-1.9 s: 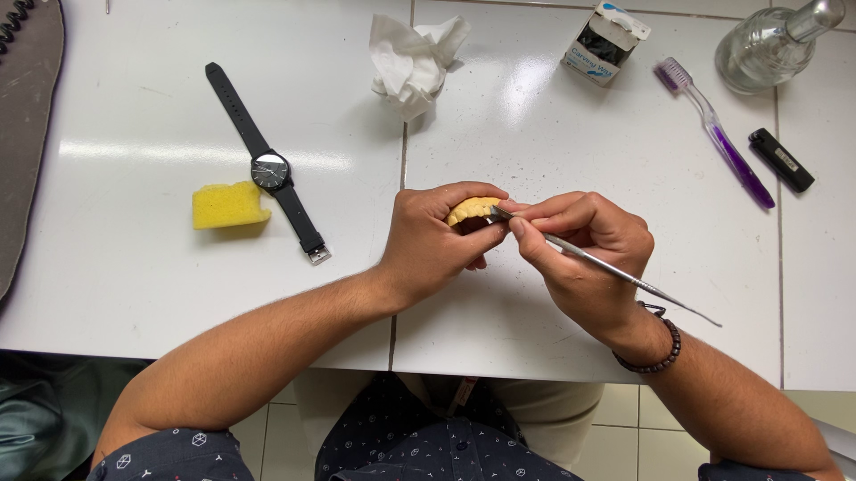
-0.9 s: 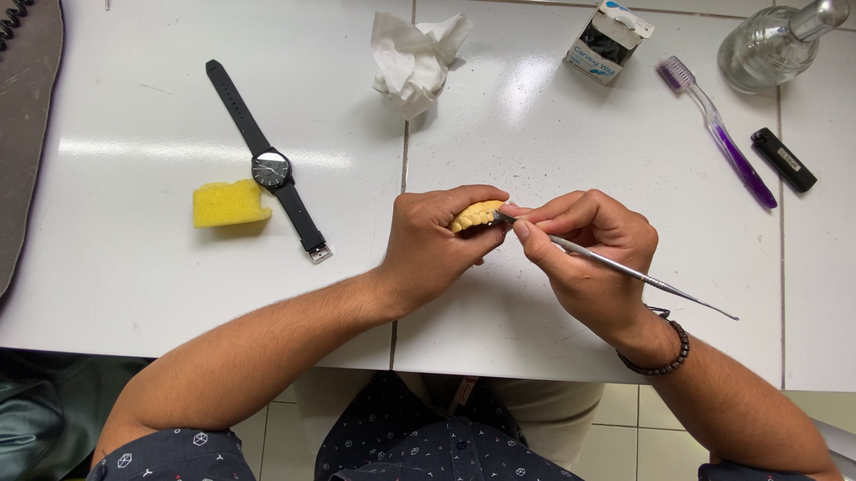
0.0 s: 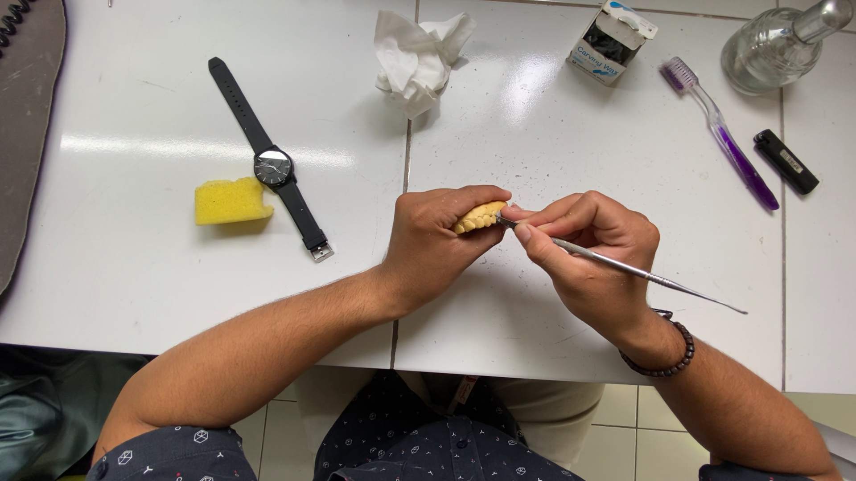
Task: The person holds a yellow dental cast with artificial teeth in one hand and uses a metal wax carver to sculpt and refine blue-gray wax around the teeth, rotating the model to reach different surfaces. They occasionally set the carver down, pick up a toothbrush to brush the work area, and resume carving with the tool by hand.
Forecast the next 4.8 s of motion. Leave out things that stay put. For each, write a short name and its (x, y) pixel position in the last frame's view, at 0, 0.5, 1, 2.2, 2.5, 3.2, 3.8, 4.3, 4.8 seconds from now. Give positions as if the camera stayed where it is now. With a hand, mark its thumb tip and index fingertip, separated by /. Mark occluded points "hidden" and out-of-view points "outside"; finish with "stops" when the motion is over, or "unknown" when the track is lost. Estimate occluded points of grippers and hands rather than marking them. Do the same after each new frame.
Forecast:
metal wax carver: (621, 266) (621, 263) (614, 276) (619, 274) (620, 275) (644, 177) stops
purple toothbrush: (721, 131) (721, 131) (721, 131) (721, 131) (721, 131) (721, 131) (687, 119) (587, 202) (593, 187)
left hand: (506, 225)/(508, 199) (507, 225)/(510, 199) (509, 225)/(510, 200) (506, 225)/(508, 199) (509, 224)/(511, 198) (523, 246)/(517, 233) (516, 249)/(509, 230) (516, 249)/(506, 234) (518, 228)/(512, 210)
right hand: (529, 222)/(545, 235) (529, 223)/(542, 233) (526, 225)/(542, 235) (527, 227)/(543, 237) (528, 228)/(546, 237) (660, 168)/(692, 163) (705, 120)/(690, 120) (575, 224)/(567, 213) (595, 196)/(588, 191)

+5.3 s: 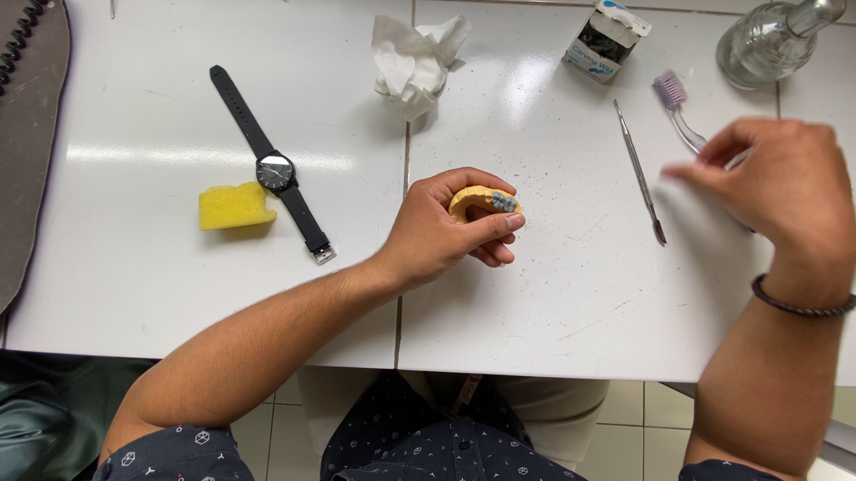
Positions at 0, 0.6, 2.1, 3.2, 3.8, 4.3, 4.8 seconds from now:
yellow dental cast: (484, 198) (484, 228) (516, 201) stops
metal wax carver: (639, 172) (656, 179) (674, 247) (662, 252) stops
left hand: (515, 218)/(516, 199) (522, 261)/(496, 260) (524, 235)/(530, 169) (523, 236)/(531, 175) stops
right hand: (673, 186)/(708, 165) (634, 205)/(644, 199) (561, 208)/(582, 217) (551, 210)/(571, 221) stops

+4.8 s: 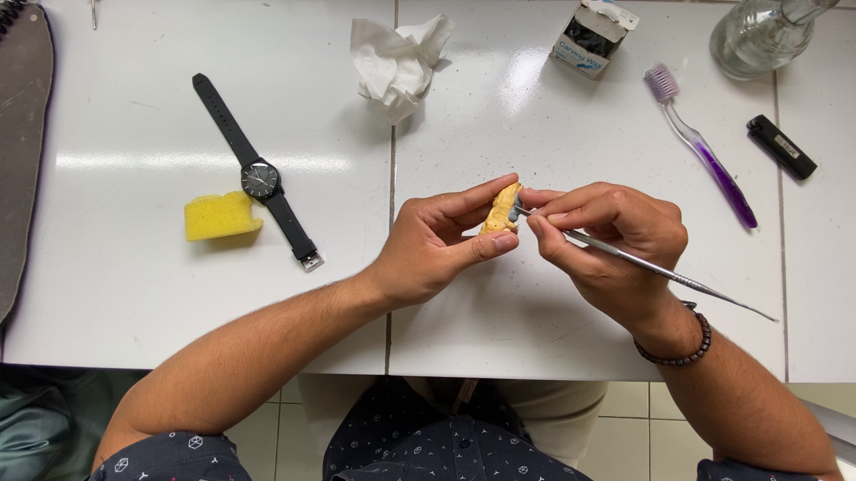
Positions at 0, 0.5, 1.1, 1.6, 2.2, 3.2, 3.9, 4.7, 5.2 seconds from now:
yellow dental cast: (502, 210) (501, 210) (502, 209) (502, 207) (504, 213) (505, 215) (505, 216) (505, 210) (481, 227)
metal wax carver: (645, 263) (640, 267) (639, 276) (643, 280) (645, 275) (641, 277) (643, 279) (663, 266) (653, 155)
left hand: (505, 243)/(514, 182) (505, 241)/(516, 182) (502, 239)/(519, 183) (500, 233)/(519, 182) (505, 246)/(518, 185) (504, 246)/(520, 187) (506, 249)/(519, 186) (503, 237)/(520, 181) (468, 192)/(520, 212)
right hand: (535, 216)/(556, 223) (535, 222)/(557, 223) (534, 224)/(556, 226) (536, 224)/(557, 226) (538, 225)/(559, 227) (539, 226)/(561, 228) (539, 230)/(560, 229) (568, 206)/(587, 214) (643, 179)/(683, 178)

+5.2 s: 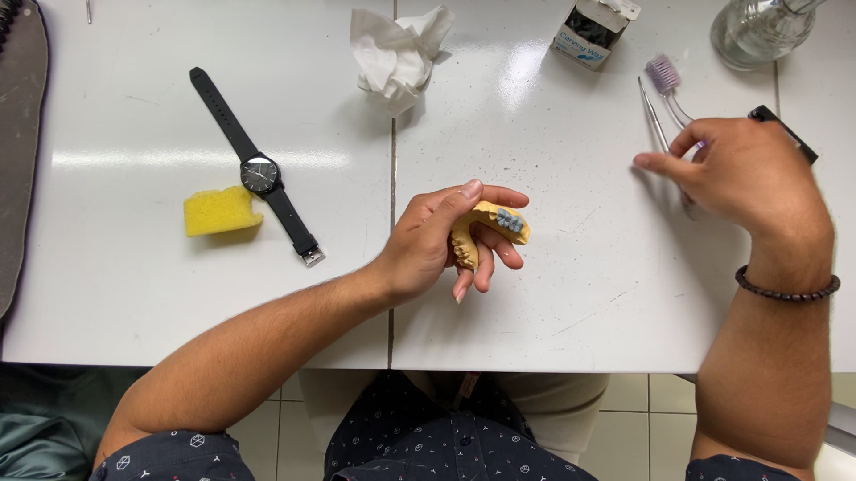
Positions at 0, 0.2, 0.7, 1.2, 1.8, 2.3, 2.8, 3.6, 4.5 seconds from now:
yellow dental cast: (484, 219) (484, 215) (489, 182) (495, 189) (502, 197) (488, 203) (486, 207) (485, 210) (506, 219)
metal wax carver: (661, 139) (648, 125) (648, 125) (648, 125) (648, 125) (648, 125) (640, 146) (662, 181) (671, 209)
purple toothbrush: (682, 116) (682, 116) (619, 158) (603, 186) (605, 189) (691, 138) stops
left hand: (471, 183)/(523, 204) (469, 181)/(521, 203) (493, 212)/(494, 147) (498, 224)/(502, 155) (504, 228)/(511, 165) (466, 195)/(519, 176) (466, 192)/(516, 179) (466, 198)/(514, 195) (524, 264)/(504, 184)
right hand: (644, 170)/(685, 170) (683, 138)/(709, 112) (612, 168)/(602, 157) (603, 204)/(600, 191) (606, 207)/(600, 194) (688, 142)/(706, 121) (660, 192)/(666, 170) (562, 195)/(565, 184) (560, 208)/(573, 208)

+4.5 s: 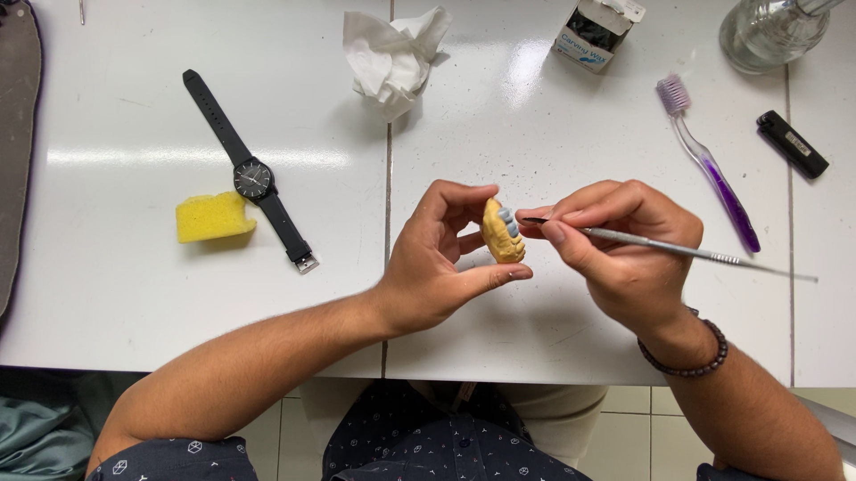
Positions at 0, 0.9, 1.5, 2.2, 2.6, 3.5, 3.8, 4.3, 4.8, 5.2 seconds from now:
yellow dental cast: (502, 231) (493, 239) (494, 240) (496, 241) (495, 237) (472, 244) (473, 243) (477, 250) (472, 245) (468, 244)
metal wax carver: (666, 247) (627, 274) (627, 280) (631, 285) (645, 263) (598, 158) stops
purple toothbrush: (708, 163) (708, 163) (708, 163) (708, 163) (708, 163) (708, 163) (666, 135) (572, 224) (614, 175) (660, 139)
left hand: (519, 277)/(500, 195) (513, 274)/(481, 218) (512, 274)/(480, 218) (514, 277)/(481, 219) (516, 277)/(481, 210) (449, 223)/(489, 221) (449, 234)/(486, 209) (451, 241)/(496, 210) (454, 218)/(499, 209) (450, 217)/(492, 213)
right hand: (557, 221)/(570, 222) (526, 249)/(539, 240) (524, 252)/(537, 243) (527, 247)/(541, 237) (553, 214)/(567, 214) (690, 154)/(724, 129) (678, 141)/(666, 129) (591, 230)/(576, 223) (637, 180)/(619, 177) (665, 137)/(686, 119)

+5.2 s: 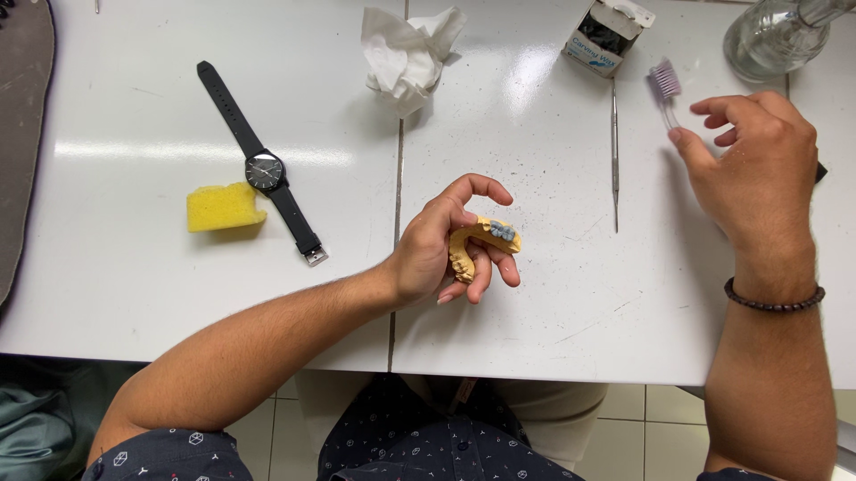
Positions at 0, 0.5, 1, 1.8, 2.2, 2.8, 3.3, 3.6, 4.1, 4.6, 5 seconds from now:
yellow dental cast: (481, 237) (484, 233) (485, 233) (511, 228) stops
metal wax carver: (615, 155) (631, 153) (719, 164) (663, 229) (648, 230) (642, 226) (636, 223) (631, 227) (629, 225) stops
purple toothbrush: (677, 131) (694, 133) stops
left hand: (465, 208)/(506, 206) (468, 205)/(508, 206) (469, 211)/(510, 213) (507, 262)/(533, 180) (504, 261)/(535, 185) stops
right hand: (674, 138)/(695, 120) (641, 197)/(646, 176) (647, 175)/(638, 166) (555, 241)/(578, 244) (542, 244)/(567, 246) stops

